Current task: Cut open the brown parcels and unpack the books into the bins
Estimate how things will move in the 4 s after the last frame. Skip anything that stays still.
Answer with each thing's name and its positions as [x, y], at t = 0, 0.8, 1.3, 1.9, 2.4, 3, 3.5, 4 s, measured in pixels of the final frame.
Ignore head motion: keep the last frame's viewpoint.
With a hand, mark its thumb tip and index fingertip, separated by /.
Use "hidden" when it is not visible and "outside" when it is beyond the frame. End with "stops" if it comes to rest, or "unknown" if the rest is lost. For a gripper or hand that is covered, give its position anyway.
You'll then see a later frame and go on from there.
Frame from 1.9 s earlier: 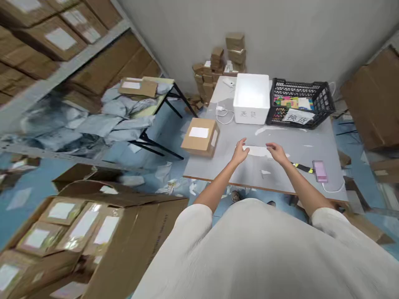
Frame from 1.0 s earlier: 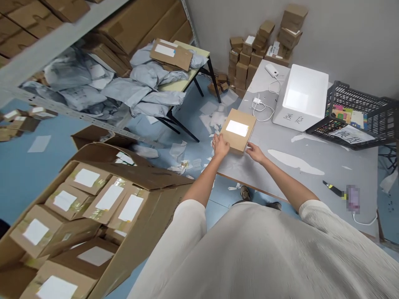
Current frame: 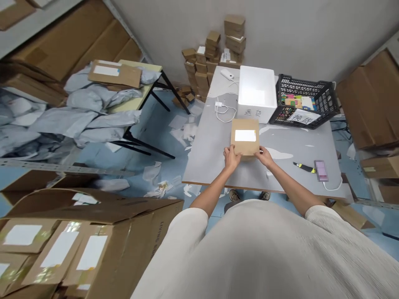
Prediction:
brown cardboard parcel with white labels: [245, 138] [279, 147] [278, 148] [276, 152] [273, 157] [277, 152] stops
left hand: [241, 154]/[235, 147] [268, 157]/[267, 153] [269, 141]/[269, 132] [262, 144]/[256, 139] [256, 157]/[251, 151] [258, 140]/[251, 139] [258, 154]/[252, 148] [258, 157]/[251, 147]
right hand: [254, 154]/[254, 147] [284, 159]/[284, 152] [286, 162]/[290, 157] [287, 156]/[286, 156] [284, 152]/[283, 148] [294, 144]/[293, 144] [289, 153]/[287, 155] [287, 155]/[287, 154]

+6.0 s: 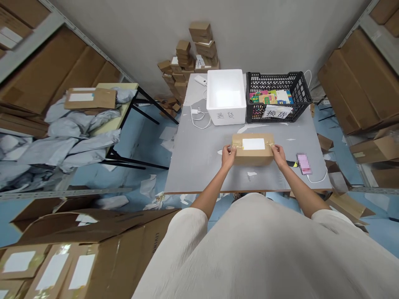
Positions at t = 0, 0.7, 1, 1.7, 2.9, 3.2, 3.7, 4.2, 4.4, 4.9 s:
brown cardboard parcel with white labels: [253, 149] [253, 150] [241, 146] [232, 145] [248, 144] [236, 141] [230, 144] [241, 147] [248, 151] [250, 152]
left hand: [234, 148]/[230, 145] [234, 153]/[231, 146] [247, 150]/[246, 142] [218, 149]/[220, 140] [264, 156]/[265, 151] [249, 148]/[244, 140] [214, 147]/[213, 139] [221, 154]/[221, 146] [230, 158]/[230, 150] [236, 161]/[237, 151]
right hand: [272, 147]/[273, 146] [269, 150]/[270, 151] [262, 146]/[257, 143] [240, 152]/[247, 138] [273, 144]/[263, 143] [255, 142]/[250, 140] [245, 154]/[251, 145] [255, 155]/[262, 143] [264, 158]/[269, 147] [277, 156]/[277, 152]

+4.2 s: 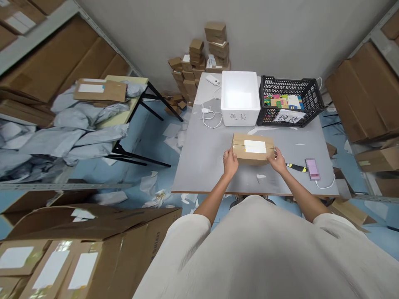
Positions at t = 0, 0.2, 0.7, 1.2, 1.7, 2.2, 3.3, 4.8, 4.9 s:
brown cardboard parcel with white labels: [253, 149] [260, 152] stops
black and yellow utility knife: [297, 168] [297, 168] [297, 168] [290, 165] [289, 164] [288, 146] [257, 152] [267, 152] [269, 152]
left hand: [234, 154]/[234, 147] [242, 158]/[241, 151] [248, 162]/[249, 152] [258, 165]/[259, 157] [257, 166]/[259, 158] [251, 163]/[251, 157] [251, 164]/[253, 158] [252, 164]/[251, 156] [252, 164]/[251, 156]
right hand: [268, 157]/[273, 146] [275, 160]/[280, 150] [288, 160]/[287, 155] [295, 170]/[293, 165] [294, 169]/[292, 166] [289, 150]/[285, 148] [259, 154]/[256, 153] [272, 153]/[269, 153] [274, 153]/[271, 153]

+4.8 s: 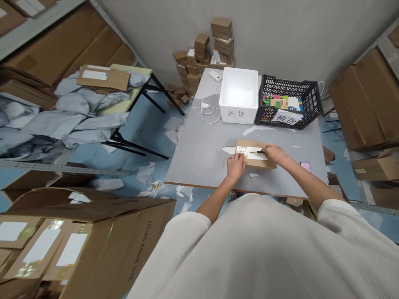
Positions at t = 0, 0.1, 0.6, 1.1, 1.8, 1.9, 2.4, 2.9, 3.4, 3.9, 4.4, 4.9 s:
black and yellow utility knife: [260, 152] [262, 152] [275, 155] [283, 156] [286, 157] [286, 157] [284, 157] [279, 155] [283, 159] [287, 157] [283, 160] [283, 159]
left hand: [245, 162]/[245, 154] [244, 162]/[244, 155] [244, 162]/[244, 154] [244, 162]/[244, 154] [264, 166]/[268, 154] [264, 166]/[267, 155] [262, 168]/[265, 156] [262, 168]/[266, 156] [262, 168]/[266, 156] [265, 155]/[266, 147] [263, 155]/[266, 147] [264, 153]/[268, 143]
right hand: [265, 153]/[262, 153] [267, 153]/[264, 153] [278, 156]/[276, 156] [286, 157]/[283, 158] [290, 159]/[288, 160] [289, 159]/[287, 161] [288, 158]/[285, 159] [285, 155]/[281, 154] [283, 160]/[281, 161] [288, 159]/[286, 158] [285, 164]/[281, 158] [284, 163]/[280, 157]

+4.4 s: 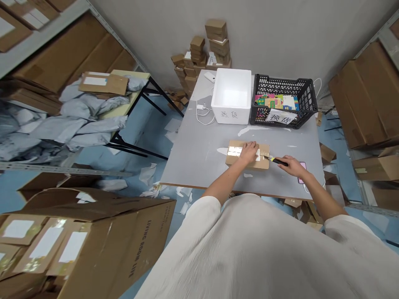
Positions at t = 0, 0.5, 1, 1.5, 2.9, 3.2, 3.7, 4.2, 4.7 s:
brown cardboard parcel with white labels: [247, 154] [248, 154] [248, 155] [249, 155] [257, 154] [254, 152] [245, 156] stops
black and yellow utility knife: [276, 160] [276, 160] [281, 156] [259, 142] [280, 149] [281, 154] [273, 161] [272, 156] [270, 156]
left hand: [256, 155]/[260, 148] [257, 154]/[261, 144] [257, 155]/[260, 145] [251, 168]/[252, 153] [270, 163]/[265, 146] [256, 168]/[267, 151] [257, 169]/[260, 155] stops
right hand: [278, 164]/[274, 158] [277, 164]/[274, 157] [282, 160]/[282, 153] [259, 146]/[258, 142] [277, 153]/[279, 152] [278, 151]/[279, 151] [270, 160]/[271, 162] [277, 158]/[276, 158] [274, 157]/[272, 158]

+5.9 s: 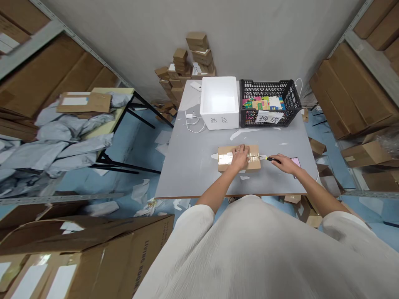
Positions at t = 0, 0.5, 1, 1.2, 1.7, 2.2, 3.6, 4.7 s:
brown cardboard parcel with white labels: [239, 158] [240, 158] [240, 157] [239, 158] [240, 157] [239, 158] [245, 154] [246, 149]
black and yellow utility knife: [269, 159] [267, 161] [267, 158] [269, 158] [267, 152] [261, 154] [266, 155] [268, 147]
left hand: [248, 157]/[250, 147] [249, 156]/[250, 143] [249, 155]/[249, 146] [249, 155]/[249, 147] [245, 159]/[242, 150] [234, 169]/[224, 153] [237, 168]/[226, 152] [235, 164]/[237, 154]
right hand: [272, 161]/[268, 158] [268, 164]/[265, 159] [268, 161]/[265, 156] [271, 160]/[269, 154] [266, 156]/[267, 153] [260, 158]/[260, 156] [265, 158]/[267, 159] [267, 150]/[268, 150]

